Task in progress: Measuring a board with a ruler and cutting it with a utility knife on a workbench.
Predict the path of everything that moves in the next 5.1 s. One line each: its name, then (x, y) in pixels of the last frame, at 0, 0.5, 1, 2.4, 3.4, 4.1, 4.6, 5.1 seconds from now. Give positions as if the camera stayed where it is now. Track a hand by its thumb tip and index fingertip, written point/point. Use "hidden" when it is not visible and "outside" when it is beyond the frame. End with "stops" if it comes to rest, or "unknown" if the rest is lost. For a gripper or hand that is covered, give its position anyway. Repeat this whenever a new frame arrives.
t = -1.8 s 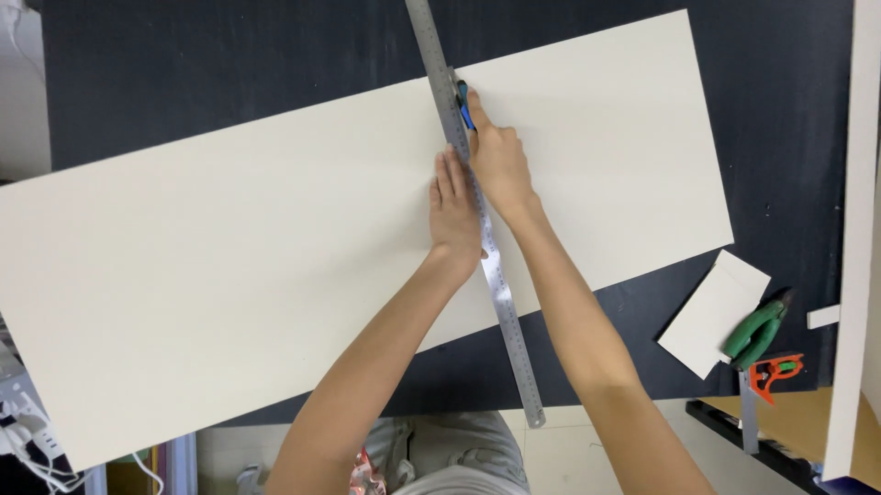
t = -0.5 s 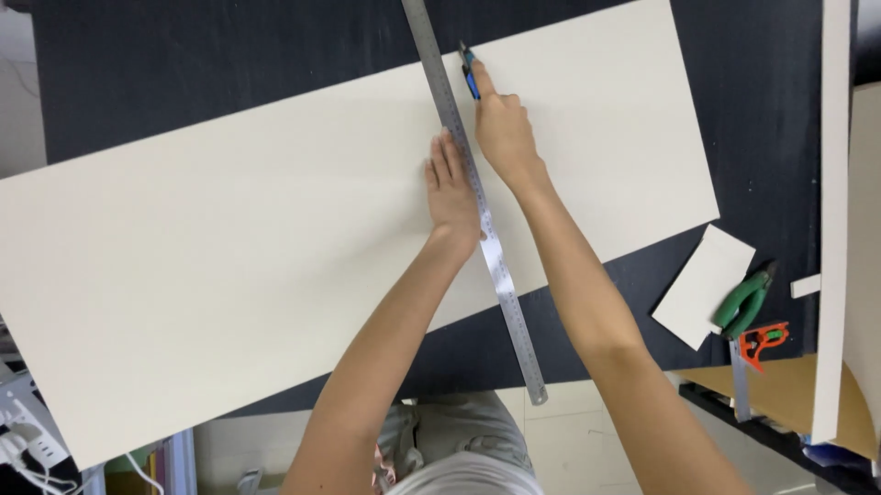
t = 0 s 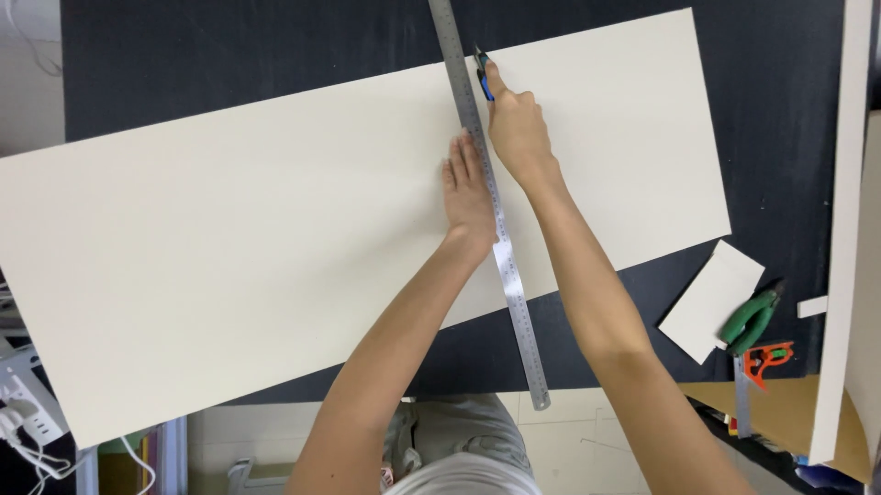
large cream board: (337, 223) (337, 223) (337, 223) (337, 223) (337, 223) (266, 237) (213, 315) (218, 280)
square cream board piece: hidden hidden hidden hidden hidden (611, 144) (718, 188) (694, 197)
long steel ruler: (491, 195) (492, 207) (495, 204) (493, 195) (522, 242) (511, 269) (511, 269) (474, 176)
blue and teal utility knives: (485, 78) (489, 140) (552, 256) (494, 78) (623, 330) (785, 183) (819, 318) (554, 243)
left hand: (489, 238)/(477, 144) (479, 200)/(478, 144) (488, 237)/(474, 143) (483, 216)/(477, 149) (499, 245)/(481, 149) (51, 378)/(55, 386) outside outside
right hand: (497, 102)/(489, 62) (517, 175)/(493, 132) (570, 283)/(556, 237) (504, 104)/(499, 55) (619, 359)/(636, 311) (744, 201)/(765, 203) (780, 309)/(803, 310) (527, 277)/(558, 274)

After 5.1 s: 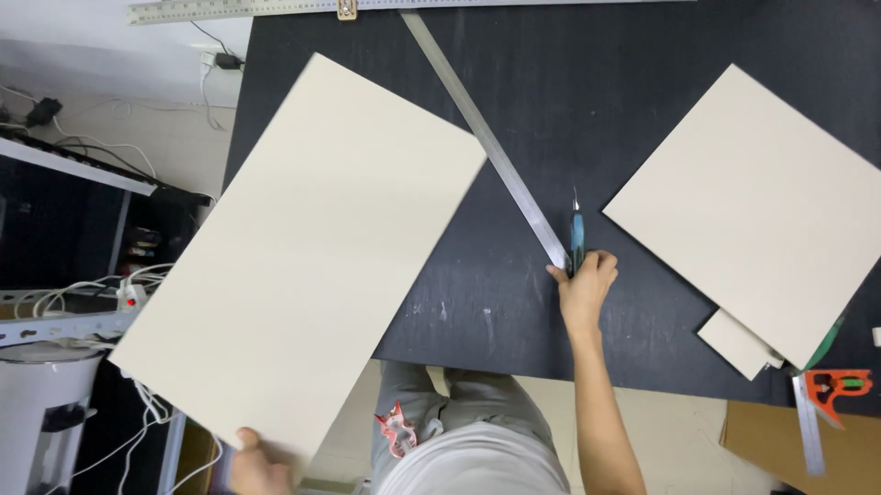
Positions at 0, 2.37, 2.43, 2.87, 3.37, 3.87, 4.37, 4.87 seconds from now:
large cream board: (303, 261) (339, 198) (339, 198) (339, 198) (339, 198) (339, 198) (339, 198) (363, 221)
long steel ruler: (493, 151) (631, 238) stops
blue and teal utility knives: (577, 237) outside outside (571, 337) (357, 302) (289, 291) (202, 276) (453, 107)
orange combination square: (823, 395) outside outside (547, 267) (255, 245) (161, 241) (126, 198) (196, 120)
left hand: (263, 447)/(253, 429) (355, 336)/(356, 327) (416, 331)/(415, 315) (573, 322)/(554, 245) (223, 275)/(218, 238) (124, 285)/(135, 267) (154, 228)/(151, 200) (200, 82)/(209, 94)
right hand: (552, 267)/(581, 264) outside outside (518, 349)/(533, 333) (327, 339)/(323, 303) (257, 336)/(256, 309) (151, 285)/(156, 288) (420, 134)/(436, 117)

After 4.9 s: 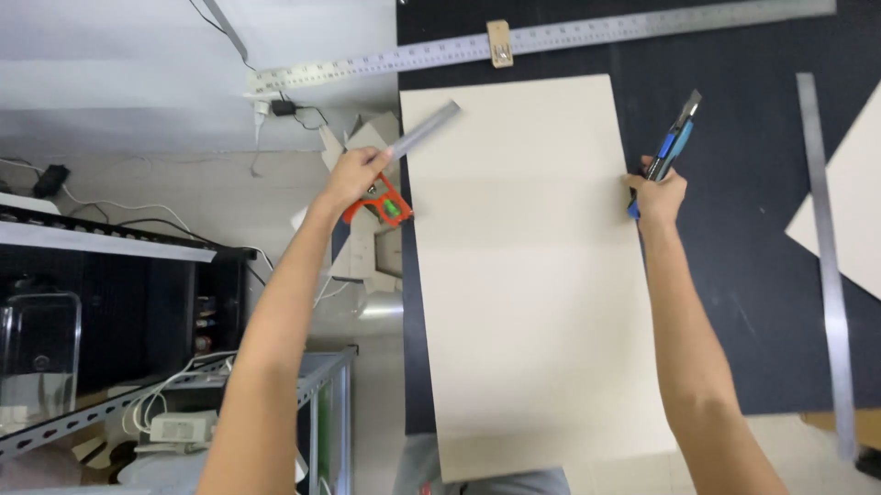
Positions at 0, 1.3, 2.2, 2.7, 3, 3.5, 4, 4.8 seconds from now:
large cream board: (530, 268) (499, 259) (507, 245) (497, 246) (500, 259) (499, 273) (500, 257) (500, 257)
blue and teal utility knives: (670, 148) (483, 130) (632, 286) (631, 269) (634, 333) (648, 394) (523, 479) outside
orange combination square: (385, 193) (380, 149) (386, 298) (388, 362) (392, 419) (401, 465) (393, 469) (372, 418)
left hand: (394, 152)/(390, 162) (413, 122)/(394, 108) (417, 272)/(379, 216) (420, 332)/(379, 276) (430, 392)/(388, 333) (437, 431)/(395, 372) (431, 438)/(398, 394) (402, 386)/(361, 333)
right hand: (625, 178)/(642, 159) (504, 162)/(489, 121) (602, 297)/(616, 303) (600, 278)/(608, 279) (606, 345)/(621, 347) (617, 403)/(630, 401) outside/(535, 471) outside/(568, 464)

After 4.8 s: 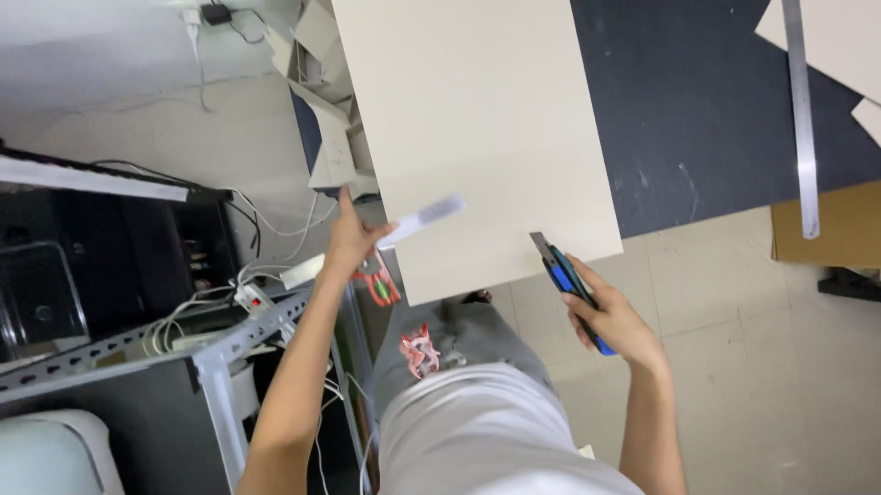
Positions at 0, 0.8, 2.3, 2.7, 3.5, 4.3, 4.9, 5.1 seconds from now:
large cream board: (475, 124) (475, 124) (476, 115) (578, 186) (561, 177) (500, 156) (479, 146) (468, 132)
blue and teal utility knives: (569, 286) (508, 153) (581, 291) (758, 270) (616, 280) (611, 88) (583, 90) (582, 71)
orange combination square: (377, 264) (355, 112) (362, 125) (362, 184) (362, 175) (332, 101) (316, 45) (318, 46)
left hand: (399, 228)/(349, 190) (389, 81)/(349, 52) (395, 84)/(361, 73) (405, 144)/(388, 155) (361, 126)/(365, 141) (359, 64)/(327, 34) (348, 2)/outside (351, 4)/outside
right hand: (566, 299)/(563, 259) (507, 165)/(520, 138) (554, 283)/(560, 287) (723, 266)/(750, 263) (595, 253)/(623, 267) (604, 122)/(617, 91) (585, 111)/(587, 77) (589, 97)/(593, 60)

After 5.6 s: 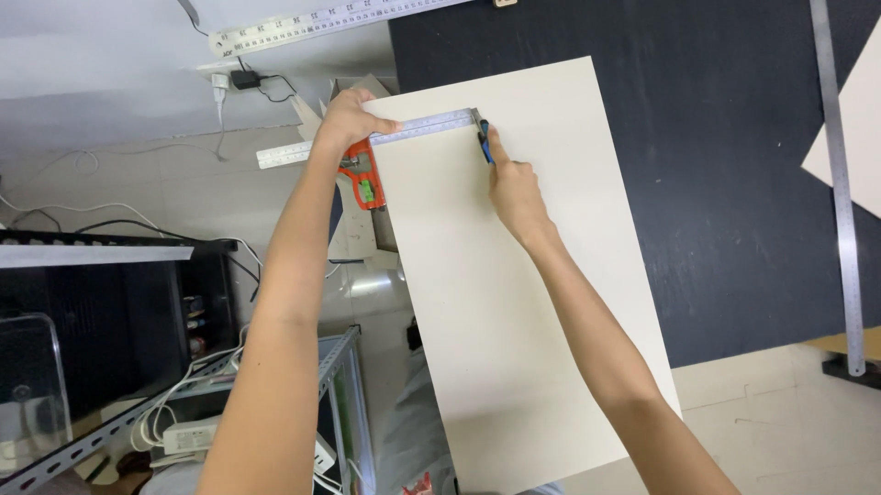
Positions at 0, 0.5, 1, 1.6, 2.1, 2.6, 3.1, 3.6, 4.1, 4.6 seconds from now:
large cream board: (516, 268) (516, 268) (521, 254) (513, 268) (513, 268) (516, 253) (512, 263) (519, 282) (542, 338) (542, 338)
blue and teal utility knives: (486, 140) (488, 152) (685, 291) (543, 293) (515, 287) (665, 360) (692, 355) (678, 355) (552, 437) (565, 448)
orange combination square: (362, 165) (363, 165) (410, 303) (389, 286) (388, 283) (383, 255) (410, 371) (421, 434) stops
left hand: (401, 127)/(372, 101) (397, 132)/(378, 105) (455, 277)/(403, 222) (435, 262)/(396, 226) (431, 266)/(392, 226) (431, 235)/(387, 201) (453, 351)/(395, 292) (472, 411)/(414, 353) (468, 417)/(417, 362) (470, 416)/(420, 358)
right hand: (503, 169)/(493, 128) (506, 168)/(490, 134) (658, 294)/(668, 290) (538, 318)/(562, 277) (522, 323)/(517, 283) (625, 377)/(657, 378) (647, 366)/(679, 375) (652, 371)/(689, 372) (556, 469)/(559, 430) (567, 479)/(565, 429)

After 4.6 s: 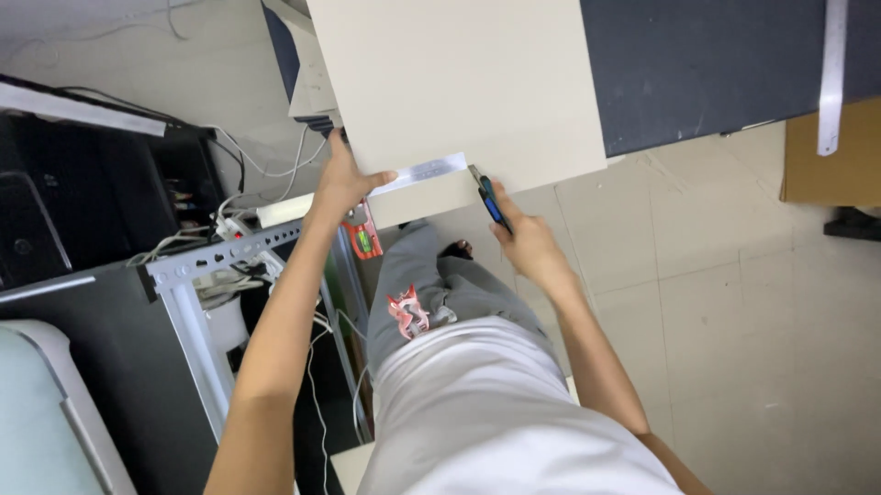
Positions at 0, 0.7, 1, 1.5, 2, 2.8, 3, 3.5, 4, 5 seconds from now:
large cream board: (461, 83) (461, 83) outside outside outside outside stops
long steel ruler: (833, 69) (833, 69) (833, 69) outside outside outside outside outside stops
blue and teal utility knives: (491, 203) (582, 116) (880, 39) (863, 60) (836, 67) (665, 48) (665, 26) outside outside outside
orange combination square: (361, 221) (547, 108) (828, 50) outside stops
left hand: (396, 178)/(343, 128) (532, 69)/(533, 69) (435, 48)/(380, 18) (436, 173)/(395, 170) (524, 186)/(494, 185) (539, 164)/(506, 183) (512, 21)/outside outside (505, 10)/outside (506, 8)/outside
right hand: (493, 230)/(492, 187) (548, 149)/(566, 140) (808, 78)/(833, 67) (819, 68)/(856, 73) (786, 90)/(793, 84) (651, 73)/(655, 65) (648, 46)/(668, 48) outside (588, 4)/outside (585, 3)/outside

